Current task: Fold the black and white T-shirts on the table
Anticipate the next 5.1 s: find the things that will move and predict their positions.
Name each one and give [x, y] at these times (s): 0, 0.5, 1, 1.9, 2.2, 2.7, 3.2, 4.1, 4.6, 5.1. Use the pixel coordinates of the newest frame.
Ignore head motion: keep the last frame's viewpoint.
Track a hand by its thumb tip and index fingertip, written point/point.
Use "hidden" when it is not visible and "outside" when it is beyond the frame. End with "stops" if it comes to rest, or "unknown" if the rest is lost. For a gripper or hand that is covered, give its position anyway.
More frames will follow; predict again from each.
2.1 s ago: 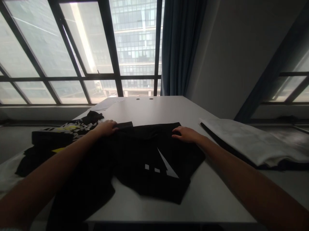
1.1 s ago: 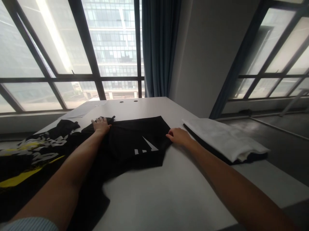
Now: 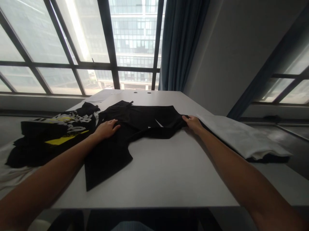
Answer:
black Nike T-shirt: [136, 122] [135, 122] [142, 129] [141, 130] [141, 130] [140, 131] [141, 130] [140, 129] [144, 131] [145, 128]
left hand: [120, 126]/[118, 122] [112, 141]/[110, 127] [115, 138]/[115, 127] [123, 155]/[131, 137] [123, 163]/[134, 140] [107, 144]/[113, 136] [87, 147]/[102, 135] [96, 132]/[95, 134] [102, 139]/[104, 139] [107, 142]/[106, 137]
right hand: [181, 116]/[182, 119] [188, 119]/[188, 114] [194, 131]/[192, 127] [160, 136]/[158, 129] [160, 136]/[159, 129] [172, 131]/[169, 126] [199, 135]/[187, 126] [185, 123]/[188, 129] [192, 134]/[193, 132] [193, 138]/[191, 130]

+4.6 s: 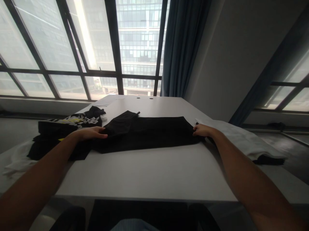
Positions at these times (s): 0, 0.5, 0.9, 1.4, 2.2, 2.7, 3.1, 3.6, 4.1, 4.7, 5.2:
black Nike T-shirt: [146, 132] [147, 130] [145, 123] [146, 123] [147, 124] [147, 125] [147, 125] [147, 126] [147, 126] [148, 127] [149, 131]
left hand: [109, 138]/[110, 138] [112, 141]/[111, 137] [111, 127]/[106, 128] [106, 131]/[105, 127] [107, 128]/[106, 126] [107, 128]/[103, 132] [108, 135]/[103, 133] [108, 133]/[105, 134] [105, 127]/[102, 125] [105, 132]/[106, 129] [109, 137]/[108, 132]
right hand: [192, 137]/[193, 135] [193, 140]/[191, 133] [185, 127]/[187, 123] [191, 129]/[192, 127] [189, 128]/[190, 127] [190, 128]/[195, 130] [193, 135]/[196, 134] [189, 131]/[193, 132] [190, 131]/[195, 129] [193, 137]/[197, 134] [195, 134]/[196, 128]

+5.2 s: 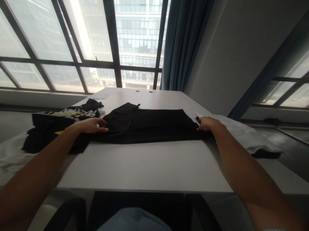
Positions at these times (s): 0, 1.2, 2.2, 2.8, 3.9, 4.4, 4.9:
left hand: [107, 131]/[106, 126] [117, 119]/[114, 119] [131, 118]/[131, 115] [131, 134]/[131, 123] [131, 134]/[133, 128] [118, 127]/[118, 121] [118, 135]/[118, 128]
right hand: [194, 128]/[195, 123] [191, 127]/[189, 125] [194, 124]/[193, 120] [158, 132]/[157, 126] [156, 132]/[155, 126] [180, 123]/[180, 121] [182, 122]/[188, 126]

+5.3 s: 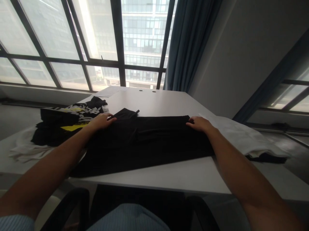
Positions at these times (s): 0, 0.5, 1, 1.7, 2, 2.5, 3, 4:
black Nike T-shirt: [149, 142] [148, 142] [148, 134] [151, 140] [152, 140] [150, 136] [151, 136] [152, 124]
left hand: [118, 120]/[114, 119] [118, 122]/[120, 110] unknown
right hand: [186, 124]/[189, 123] [181, 125]/[180, 119] [186, 120]/[186, 116] [192, 124]/[189, 122] [195, 128]/[191, 126] [180, 129]/[181, 123] [173, 129]/[175, 122] [165, 128]/[168, 122]

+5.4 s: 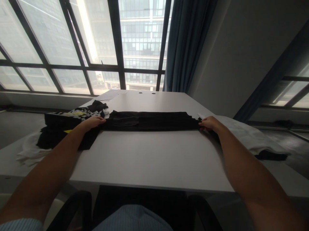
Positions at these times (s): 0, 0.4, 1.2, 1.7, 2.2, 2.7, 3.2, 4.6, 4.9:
left hand: [107, 121]/[103, 124] [107, 124]/[105, 123] [113, 124]/[113, 121] [111, 119]/[112, 114] [110, 121]/[112, 114] [112, 124]/[113, 117] [123, 124]/[123, 117] [119, 126]/[121, 120] [127, 129]/[129, 124]
right hand: [198, 124]/[197, 124] [196, 125]/[198, 122] [190, 122]/[194, 117] [191, 116]/[192, 116] [193, 117]/[195, 114] [193, 123]/[193, 118] [178, 121]/[179, 116] [175, 130]/[175, 126] [175, 131]/[173, 127]

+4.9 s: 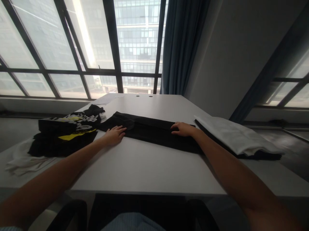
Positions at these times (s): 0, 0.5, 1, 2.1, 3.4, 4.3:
black Nike T-shirt: [147, 130] [144, 135] [146, 130] [143, 123] [138, 124] [140, 125]
left hand: [125, 133]/[126, 129] [126, 119]/[123, 117] [138, 120]/[137, 116] [137, 132]/[136, 126] [135, 140]/[135, 140] [135, 146]/[143, 139]
right hand: [172, 133]/[170, 130] [167, 133]/[165, 131] [163, 136]/[161, 132] [160, 133]/[161, 130] [146, 138]/[143, 137] [159, 139]/[153, 135]

